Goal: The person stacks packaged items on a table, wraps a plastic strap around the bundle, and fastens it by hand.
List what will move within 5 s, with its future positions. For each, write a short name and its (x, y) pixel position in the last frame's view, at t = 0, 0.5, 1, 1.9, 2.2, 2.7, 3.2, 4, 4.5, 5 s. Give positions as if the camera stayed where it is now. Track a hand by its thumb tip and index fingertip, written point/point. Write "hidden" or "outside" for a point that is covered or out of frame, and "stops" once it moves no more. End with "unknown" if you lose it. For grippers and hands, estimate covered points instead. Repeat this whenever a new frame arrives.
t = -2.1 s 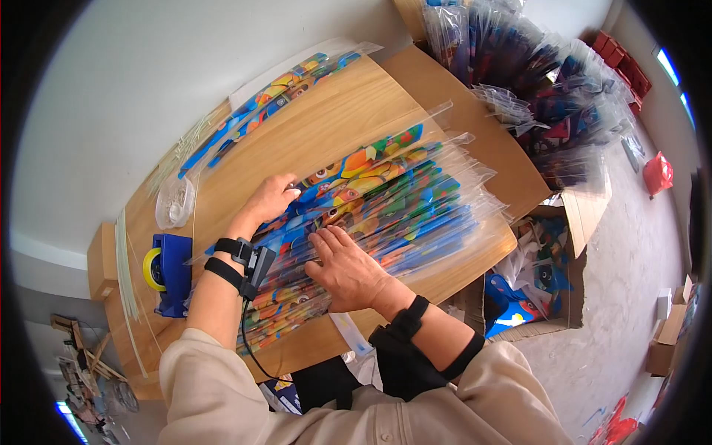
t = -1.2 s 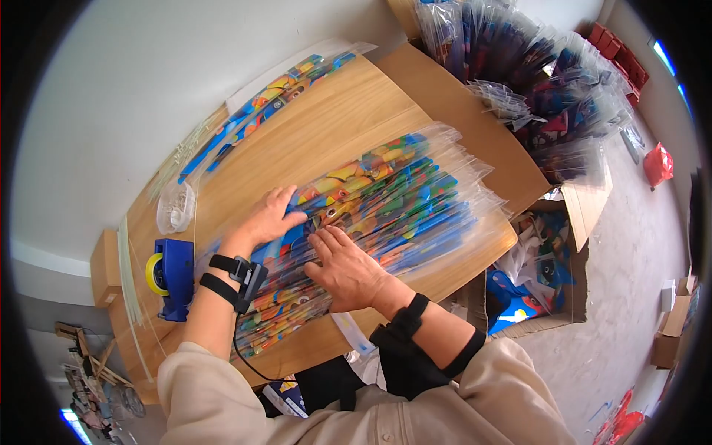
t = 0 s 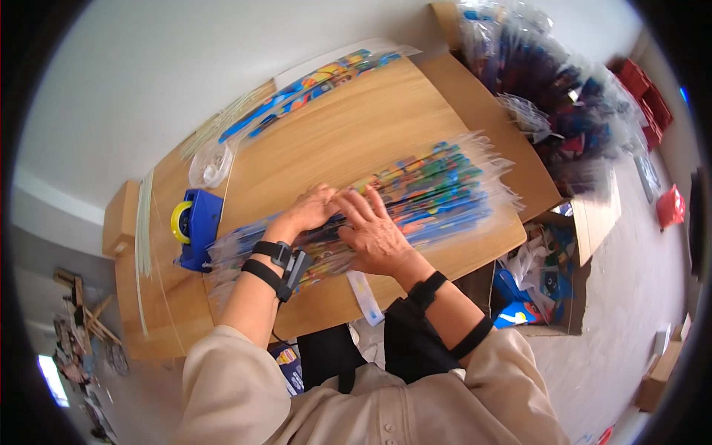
bundle of colorful plastic-wrapped packages: (362, 217) (347, 225) (342, 227) (341, 246) (338, 246) (346, 242) (350, 243) (348, 240) (339, 241) (353, 231)
white plastic strap: (364, 295) (364, 295) (364, 295) (364, 295) (365, 288) (338, 207) (340, 225) (351, 230) (360, 204) (358, 201)
left hand: (340, 208)/(340, 194) (338, 199)/(326, 200) (340, 206)/(332, 194) (301, 209)/(306, 204) (321, 228)/(320, 224) (338, 170)/(341, 177) (341, 247)/(347, 242) (386, 271)/(383, 269) (362, 237)/(358, 237) (360, 227)/(358, 225)
right hand: (351, 260)/(348, 239) (350, 256)/(344, 230) (348, 235)/(327, 202) (356, 233)/(350, 222) (357, 237)/(350, 222) (357, 236)/(348, 223) (357, 243)/(347, 217) (353, 250)/(346, 217) (341, 201)/(335, 200) (348, 213)/(340, 211)

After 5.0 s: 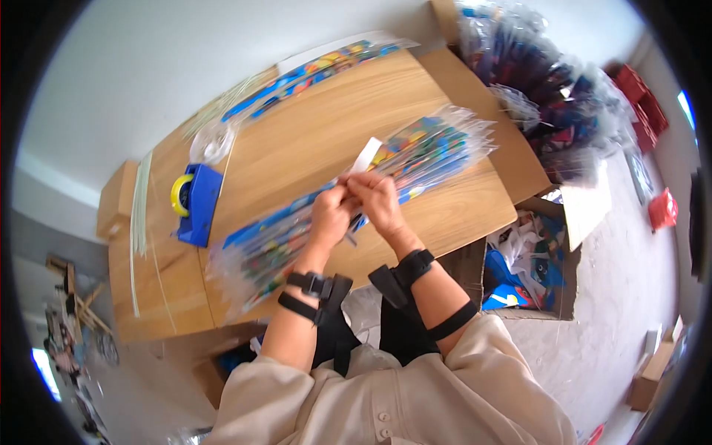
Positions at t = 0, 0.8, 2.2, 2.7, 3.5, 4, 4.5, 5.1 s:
white plastic strap: (358, 169) (361, 183) (379, 173) (390, 196) (385, 199) (379, 203) (368, 226) (370, 223)
left hand: (359, 197)/(356, 195) (346, 206)/(330, 175) (351, 215)/(343, 177) (366, 238)/(355, 178) (373, 205)/(370, 201) (370, 208)/(370, 204) (367, 221)/(364, 215) (364, 218)/(366, 210)
right hand: (348, 181)/(340, 180) (344, 201)/(352, 204) (365, 172)/(366, 183) (386, 199)/(385, 212) (383, 205)/(379, 209) (384, 200)/(382, 211) (375, 215)/(376, 226) (377, 211)/(374, 219)

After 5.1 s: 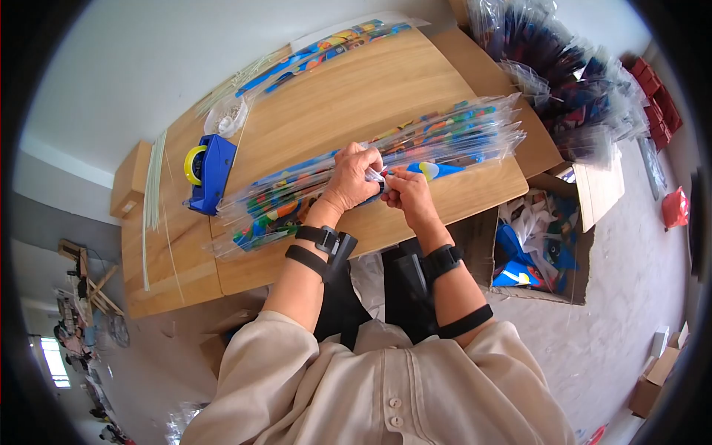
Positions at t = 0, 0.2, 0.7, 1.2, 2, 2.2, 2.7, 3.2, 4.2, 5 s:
bundle of colorful plastic-wrapped packages: (367, 175) (370, 172) (374, 171) (376, 168) (377, 219) (372, 203) (349, 169) (355, 172) (374, 180) (363, 200)
white plastic strap: (377, 177) (380, 176) (379, 179) (384, 162) (391, 192) (377, 187) (347, 170) (354, 168) (367, 164) (372, 181)
left hand: (374, 180)/(375, 171) (372, 177)/(381, 171) (365, 183)/(360, 183) (354, 123)/(358, 141) (394, 160)/(385, 176) (378, 145)/(367, 164) (327, 130)/(323, 148) (346, 135)/(338, 151) (359, 170)/(354, 180) (370, 188)/(369, 184)
right hand: (387, 174)/(384, 182) (388, 175)/(385, 183) (398, 180)/(394, 189) (400, 163)/(401, 175) (407, 160)/(403, 185) (403, 168)/(399, 193) (379, 181)/(387, 189) (352, 194)/(359, 193) (377, 167)/(387, 189) (382, 151)/(370, 157)

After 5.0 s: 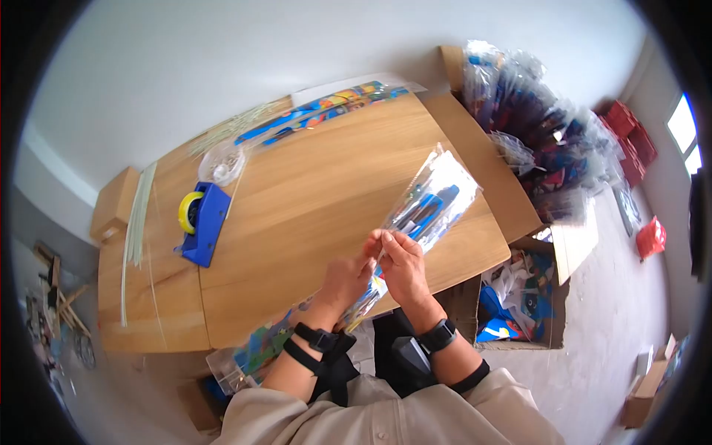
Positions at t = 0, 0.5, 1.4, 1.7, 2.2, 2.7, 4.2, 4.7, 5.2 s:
bundle of colorful plastic-wrapped packages: (367, 273) (353, 291) (341, 300) (339, 299) (346, 295) (350, 299) (334, 302) (347, 284) (346, 284)
white plastic strap: (376, 256) (369, 260) (377, 286) (378, 277) (367, 270) (371, 274) (369, 272) (386, 245) (392, 237)
left hand: (372, 260)/(370, 256) (368, 261)/(369, 260) (370, 270)/(368, 263) (370, 267)/(366, 261) (361, 263)/(358, 261) (361, 279)/(358, 279) (375, 300)/(352, 271) (377, 298)/(357, 273) (366, 298)/(357, 286)
right hand: (389, 229)/(378, 235) (368, 266)/(372, 260) (372, 263)/(367, 261) (371, 258)/(367, 258) (367, 262)/(366, 259) (377, 255)/(378, 250) (381, 252)/(382, 252) (392, 233)/(387, 231) (397, 219)/(389, 218)

